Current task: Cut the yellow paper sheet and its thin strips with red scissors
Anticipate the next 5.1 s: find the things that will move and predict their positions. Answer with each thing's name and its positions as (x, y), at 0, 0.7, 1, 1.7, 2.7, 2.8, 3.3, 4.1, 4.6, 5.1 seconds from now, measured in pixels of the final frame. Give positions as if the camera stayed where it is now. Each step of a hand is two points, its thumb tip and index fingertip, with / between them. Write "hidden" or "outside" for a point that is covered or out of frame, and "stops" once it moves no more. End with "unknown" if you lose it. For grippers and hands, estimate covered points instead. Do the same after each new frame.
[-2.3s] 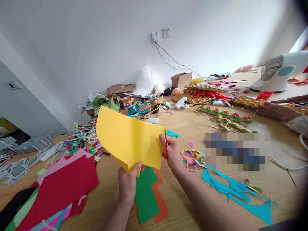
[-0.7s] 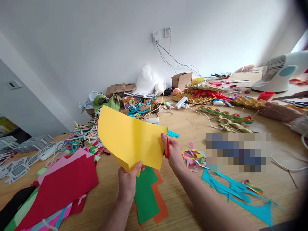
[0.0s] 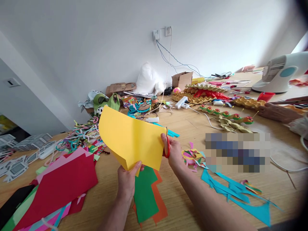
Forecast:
yellow paper sheet: (132, 139) (109, 138) (105, 147) (123, 162) stops
red-handled scissors: (168, 144) (184, 132) (188, 135) (196, 146) (186, 136) (185, 136) (184, 137) (167, 154) (181, 138) (182, 138)
thin yellow paper strip: hidden (172, 157) (172, 157) (172, 157) (168, 145) (168, 145) (166, 146) (158, 142) (166, 143) (167, 144)
left hand: (142, 161)/(140, 161) (120, 154)/(116, 150) (119, 164)/(115, 158) (105, 191)/(99, 187) (168, 144)/(168, 149) (167, 143)/(167, 149) (168, 146)/(166, 148) (155, 139)/(154, 142) (160, 143)/(158, 146) (159, 138)/(160, 142)
right hand: (161, 135)/(161, 146) (173, 128)/(176, 129) (179, 135)/(179, 133) (193, 146)/(192, 148) (179, 141)/(181, 140) (179, 140)/(180, 139) (177, 138)/(177, 137) (157, 153)/(164, 160) (171, 135)/(172, 136) (173, 135)/(174, 137)

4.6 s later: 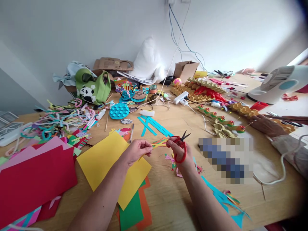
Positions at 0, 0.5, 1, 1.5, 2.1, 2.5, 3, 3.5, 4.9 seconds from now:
red-handled scissors: (180, 146) (180, 146) (169, 158) (168, 154) (168, 154) (161, 161) stops
thin yellow paper strip: (159, 144) (160, 145) (158, 151) (156, 147) (152, 144) (146, 140) stops
left hand: (155, 148)/(152, 150) (155, 143)/(155, 145) (159, 147)/(156, 154) (155, 144)/(154, 147) (155, 146)/(155, 140) (150, 142)/(149, 136) stops
right hand: (169, 141)/(170, 141) (171, 142)/(172, 143) (162, 159)/(160, 160) (156, 152)/(159, 152) (156, 150)/(158, 154) (150, 159)/(153, 167) (149, 160)/(154, 169) (149, 160)/(155, 169) (149, 160)/(158, 168)

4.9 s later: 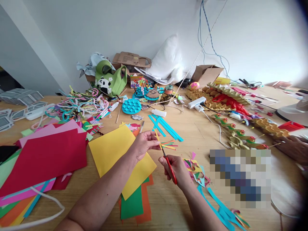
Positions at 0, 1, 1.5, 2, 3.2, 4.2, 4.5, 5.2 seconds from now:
red-handled scissors: (168, 163) (189, 156) (195, 157) (180, 163) (172, 165) (171, 171) (173, 171) (177, 163)
thin yellow paper strip: (158, 139) (172, 156) (178, 153) (157, 142) (164, 146) (157, 152) (157, 153) (162, 158)
left hand: (163, 142)/(161, 135) (165, 175)/(178, 164) (176, 165)/(175, 163) (160, 144)/(158, 145) (161, 149)/(161, 150) (159, 159)/(164, 155) (158, 156)/(156, 153) (164, 162)/(161, 160)
right hand: (157, 159)/(165, 169) (178, 148)/(176, 150) (182, 148)/(184, 152) (176, 153)/(168, 164) (161, 162)/(167, 172) (160, 171)/(168, 179) (163, 169)/(169, 180) (164, 158)/(168, 158)

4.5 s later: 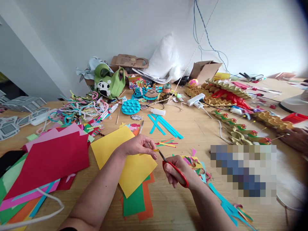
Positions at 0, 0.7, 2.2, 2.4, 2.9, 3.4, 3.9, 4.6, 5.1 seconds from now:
yellow paper sheet: (127, 163) (127, 163) (127, 163) (127, 163) (125, 160) (114, 157) (64, 152) (106, 131) (102, 135)
red-handled scissors: (172, 167) (176, 160) (177, 147) (161, 155) (146, 144) (133, 128) (130, 95) (147, 113) (149, 115)
thin yellow paper strip: (156, 151) (161, 155) (166, 147) stops
left hand: (156, 154)/(155, 151) (163, 159)/(161, 157) (139, 141)/(140, 133) (122, 146)/(122, 136) (123, 149)/(125, 139) (107, 141)/(102, 132) (102, 137)/(119, 136) (111, 145)/(109, 135) (115, 147)/(114, 133)
right hand: (162, 166)/(169, 177) (163, 155)/(167, 156) (170, 142)/(172, 144) (157, 151)/(159, 151) (142, 145)/(145, 145) (127, 132)/(128, 130) (121, 109)/(121, 101) (143, 114)/(145, 112) (140, 116)/(146, 113)

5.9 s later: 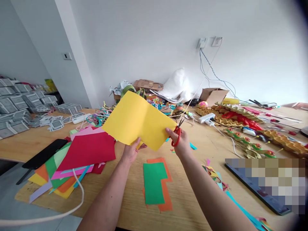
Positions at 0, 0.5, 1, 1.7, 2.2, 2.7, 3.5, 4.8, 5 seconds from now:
yellow paper sheet: (140, 122) (147, 124) (138, 124) (151, 129) (148, 129) (148, 128) (153, 129) (157, 131) (157, 130)
red-handled scissors: (177, 132) (182, 131) (185, 145) (183, 149) (184, 148) (179, 151) (182, 149) (186, 151) (187, 150)
left hand: (142, 138)/(139, 131) (137, 138)/(138, 132) (142, 139)/(138, 133) (147, 143)/(144, 136) (149, 143)/(148, 137) (148, 142)/(149, 139) (149, 143)/(147, 135) stops
right hand: (167, 128)/(168, 128) (170, 127)/(174, 126) (179, 137)/(176, 140) (175, 142)/(177, 146) (179, 141)/(177, 145) (174, 143)/(171, 146) (177, 141)/(174, 147) (183, 143)/(176, 143) (182, 142)/(177, 145)

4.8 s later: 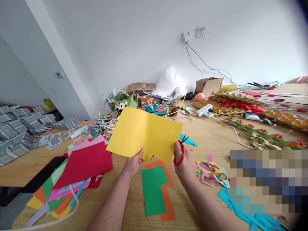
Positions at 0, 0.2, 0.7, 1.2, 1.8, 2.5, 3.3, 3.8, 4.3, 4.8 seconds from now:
yellow paper sheet: (144, 135) (144, 134) (149, 133) (145, 136) (145, 137) (149, 133) (134, 132) (125, 134) stops
red-handled scissors: (180, 151) (181, 150) (180, 148) (177, 150) (177, 149) (180, 148) (181, 147) (165, 157) stops
left hand: (144, 149)/(142, 141) (144, 149)/(142, 140) (138, 145)/(139, 139) (128, 143)/(126, 136) (122, 142)/(117, 137) (140, 149)/(142, 141) (143, 147)/(142, 142) (138, 145)/(139, 141) (139, 145)/(141, 141) (140, 146)/(143, 143)
right hand: (175, 142)/(170, 144) (174, 142)/(172, 145) (172, 143)/(173, 143) (168, 145)/(170, 145) (167, 145)/(169, 142) (171, 142)/(169, 138) (176, 139)/(171, 144) (158, 148)/(159, 156) stops

